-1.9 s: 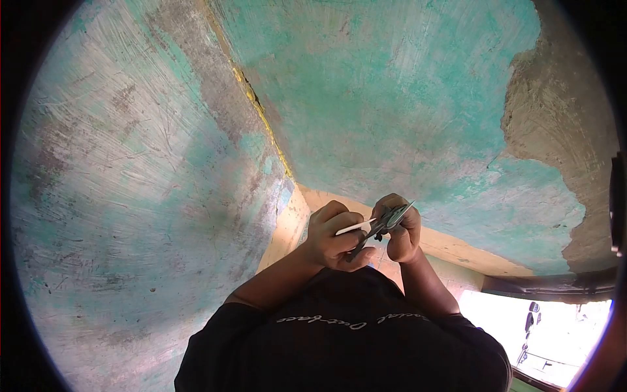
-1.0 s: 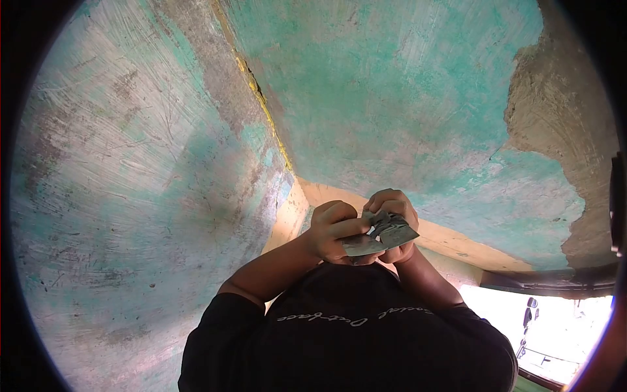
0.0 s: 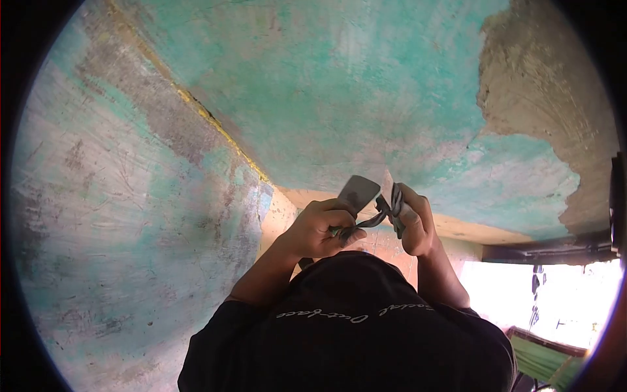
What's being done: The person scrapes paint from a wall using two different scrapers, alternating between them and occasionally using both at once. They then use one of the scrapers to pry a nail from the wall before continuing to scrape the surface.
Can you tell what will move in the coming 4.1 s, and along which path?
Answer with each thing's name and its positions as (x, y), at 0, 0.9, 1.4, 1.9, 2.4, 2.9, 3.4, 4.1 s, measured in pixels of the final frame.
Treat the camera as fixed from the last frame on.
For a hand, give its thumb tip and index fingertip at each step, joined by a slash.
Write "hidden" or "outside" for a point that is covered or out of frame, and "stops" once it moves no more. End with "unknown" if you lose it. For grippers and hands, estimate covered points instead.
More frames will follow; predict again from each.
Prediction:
green-handled putty knife: (347, 205) (349, 218) (343, 215) (341, 213) (349, 212) (358, 206) (353, 205) (363, 179)
scraper with wrapped handle and black strap: (394, 204) (394, 216) (387, 202) (393, 236) (404, 204) (416, 196) (410, 198) (421, 183)
left hand: (361, 235)/(349, 231) (359, 251)/(341, 249) (354, 246)/(334, 244) (353, 239)/(335, 238) (357, 237)/(341, 236) (367, 232)/(352, 232) (363, 229)/(348, 231) (371, 200)/(354, 166)
right hand: (402, 203)/(392, 209) (402, 202)/(387, 225) (392, 192)/(395, 215) (393, 237)/(396, 240) (402, 203)/(412, 219) (411, 197)/(425, 211) (403, 199)/(423, 209) (420, 174)/(415, 172)

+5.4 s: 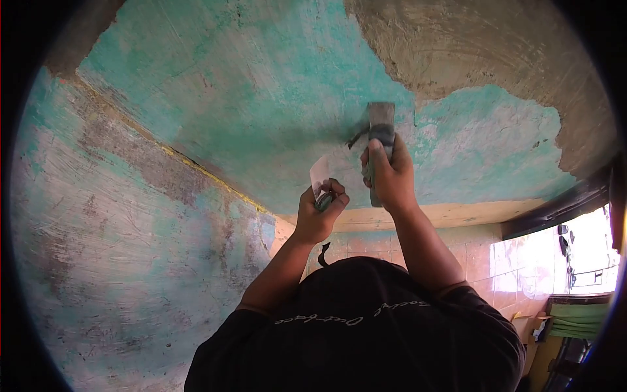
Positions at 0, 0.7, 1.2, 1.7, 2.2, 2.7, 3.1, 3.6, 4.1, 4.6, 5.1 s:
green-handled putty knife: (322, 192) (340, 192) (355, 207) (354, 216) (347, 211) (352, 212) (353, 207) stops
left hand: (344, 198)/(340, 194) (361, 195)/(358, 197) (381, 207)/(370, 205) (368, 220)/(361, 206) (348, 217)/(352, 203) (350, 217)/(356, 203) (354, 212)/(360, 199) (358, 212)/(362, 201) stops
right hand: (374, 141)/(373, 142) (381, 154)/(378, 153) (385, 159)/(382, 142) (378, 147)/(366, 154) (376, 141)/(363, 145) (378, 141)/(367, 144) stops

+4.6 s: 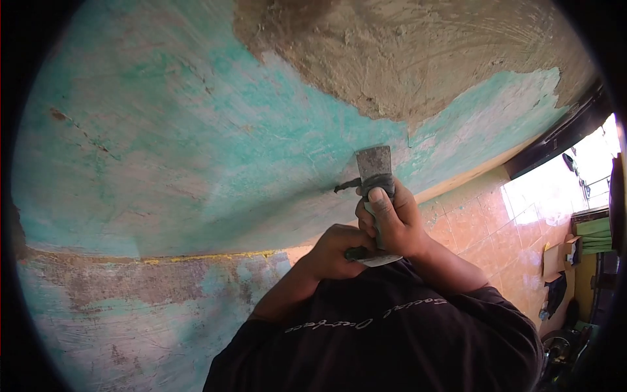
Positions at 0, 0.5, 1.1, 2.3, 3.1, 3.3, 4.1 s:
scraper with wrapped handle and black strap: (377, 193) (376, 192) (377, 195) (374, 209) (371, 209) (367, 207) (369, 204)
left hand: (370, 261)/(373, 251) (375, 261)/(372, 254) (380, 262)/(378, 257) (382, 264)/(384, 254) (383, 266)/(379, 254) (380, 264)/(378, 254) (380, 260)/(382, 251)
right hand: (374, 191)/(361, 193) (373, 189)/(361, 192) (373, 191)/(359, 194) (369, 198)/(356, 199) (379, 186)/(351, 195) (372, 185)/(351, 201) (371, 185)/(355, 202)

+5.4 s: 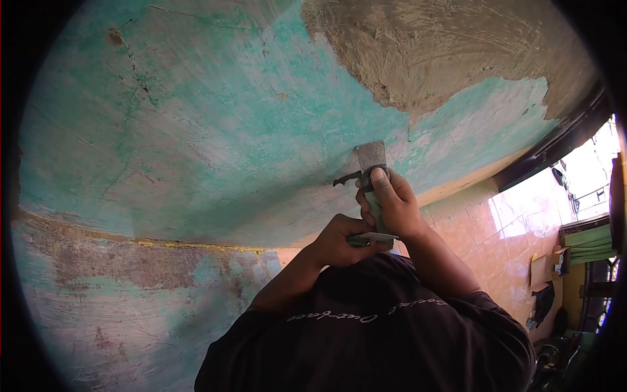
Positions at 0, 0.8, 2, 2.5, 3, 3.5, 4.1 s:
green-handled putty knife: (364, 238) (360, 246) (330, 268) (310, 273) (298, 271) (294, 270) (278, 274)
scraper with wrapped handle and black strap: (374, 187) (377, 203) (338, 234) (314, 236) (293, 237) (292, 238) (273, 241)
left hand: (380, 247)/(384, 241) (380, 258)/(381, 250) (353, 285)/(360, 262) (336, 288)/(336, 266) (322, 281)/(312, 258) (318, 281)/(310, 267) (303, 284)/(295, 272)
right hand: (376, 169)/(360, 184) (396, 176)/(359, 187) (328, 231)/(341, 194) (305, 227)/(297, 226) (286, 215)/(274, 224) (279, 217)/(274, 229) (263, 220)/(258, 231)

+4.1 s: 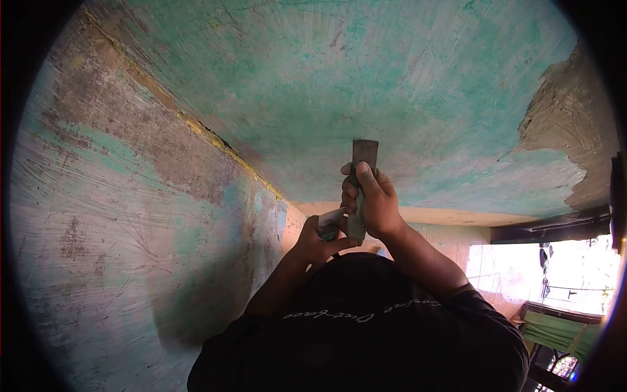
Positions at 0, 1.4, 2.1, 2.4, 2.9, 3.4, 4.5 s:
green-handled putty knife: (330, 225) (332, 221) (318, 214) (322, 229) (389, 382) outside outside
scraper with wrapped handle and black strap: (360, 188) (362, 186) (357, 172) (358, 176) (541, 387) hidden hidden
left hand: (354, 244)/(349, 230) (358, 243)/(350, 221) (352, 233)/(343, 222) (359, 238)/(351, 217) (429, 348)/(433, 346) outside outside
right hand: (361, 162)/(344, 171) (367, 159)/(348, 168) (363, 149)/(340, 156) (366, 166)/(333, 174) unknown

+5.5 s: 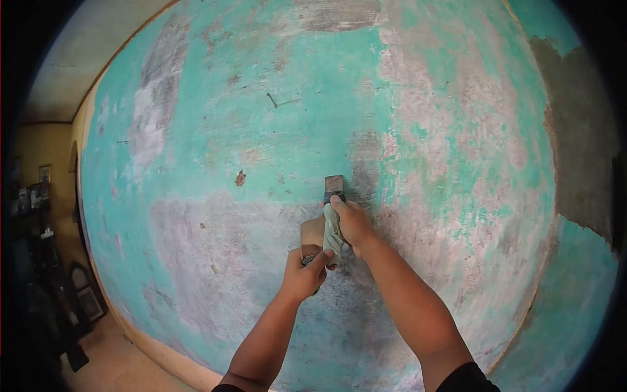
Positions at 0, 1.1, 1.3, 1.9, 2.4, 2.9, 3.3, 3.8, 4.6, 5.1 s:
green-handled putty knife: (312, 249) (297, 220) (293, 218) (292, 214) (300, 214) (307, 221) (310, 224) (299, 226) (290, 223) (290, 218)
scraper with wrapped handle and black strap: (333, 218) (317, 188) (317, 186) (313, 179) (308, 185) (323, 190) (321, 192) (312, 197) (303, 192) (296, 184)
left hand: (329, 251)/(332, 260) (307, 220)/(313, 232) (306, 221)/(314, 232) (304, 212)/(313, 230) (308, 217)/(317, 233) (315, 224)/(324, 238) (318, 225)/(326, 239) (305, 231)/(314, 243) (295, 226)/(306, 239) (291, 222)/(303, 233)
right hand: (335, 195)/(322, 208) (317, 178)/(317, 185) (315, 181)/(313, 186) (312, 180)/(310, 184) (309, 182)/(305, 187) (320, 193)/(322, 193) (317, 189)/(320, 189) (310, 192)/(312, 193) (303, 192)/(303, 193) (295, 181)/(297, 186)

